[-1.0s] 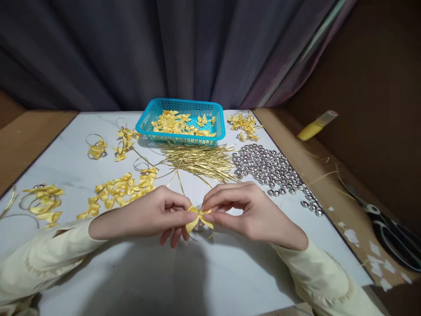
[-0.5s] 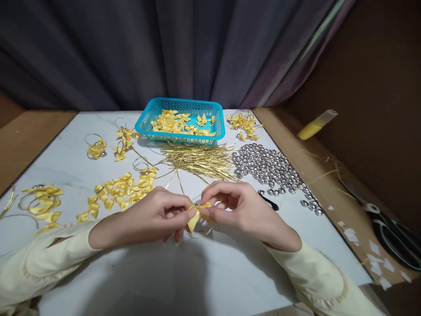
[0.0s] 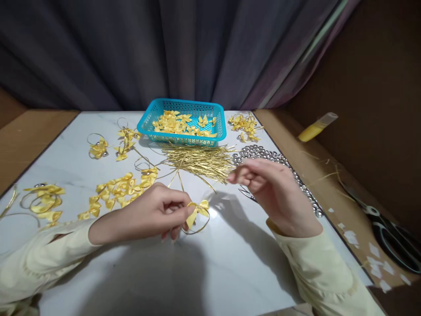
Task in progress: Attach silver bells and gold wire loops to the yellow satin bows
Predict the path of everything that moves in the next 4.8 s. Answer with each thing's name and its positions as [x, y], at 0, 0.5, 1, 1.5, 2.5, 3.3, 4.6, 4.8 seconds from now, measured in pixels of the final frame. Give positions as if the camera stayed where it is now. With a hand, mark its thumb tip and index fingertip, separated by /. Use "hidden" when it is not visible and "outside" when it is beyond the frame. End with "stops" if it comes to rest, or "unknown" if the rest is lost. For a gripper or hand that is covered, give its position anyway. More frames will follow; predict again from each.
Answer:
yellow satin bow with bell and gold loop: [197, 214] [195, 214] [193, 213] [194, 220] [194, 226] [199, 218] [203, 222] [203, 219]
thin gold wire offcut: hidden [288, 156] [310, 152] [330, 178] stops
left hand: [195, 212]/[183, 229] [191, 215]/[181, 231] [184, 214]/[177, 230] [184, 219]/[174, 235] [195, 221]/[180, 241] [184, 224]/[188, 215] [197, 219]/[198, 227] [197, 217]/[199, 227]
right hand: [246, 164]/[243, 178] [316, 131]/[303, 147] [336, 129]/[337, 121] [238, 178]/[229, 174] [197, 229]/[198, 221] [204, 217]/[205, 214] [210, 221]/[208, 220] [207, 221]/[208, 216]

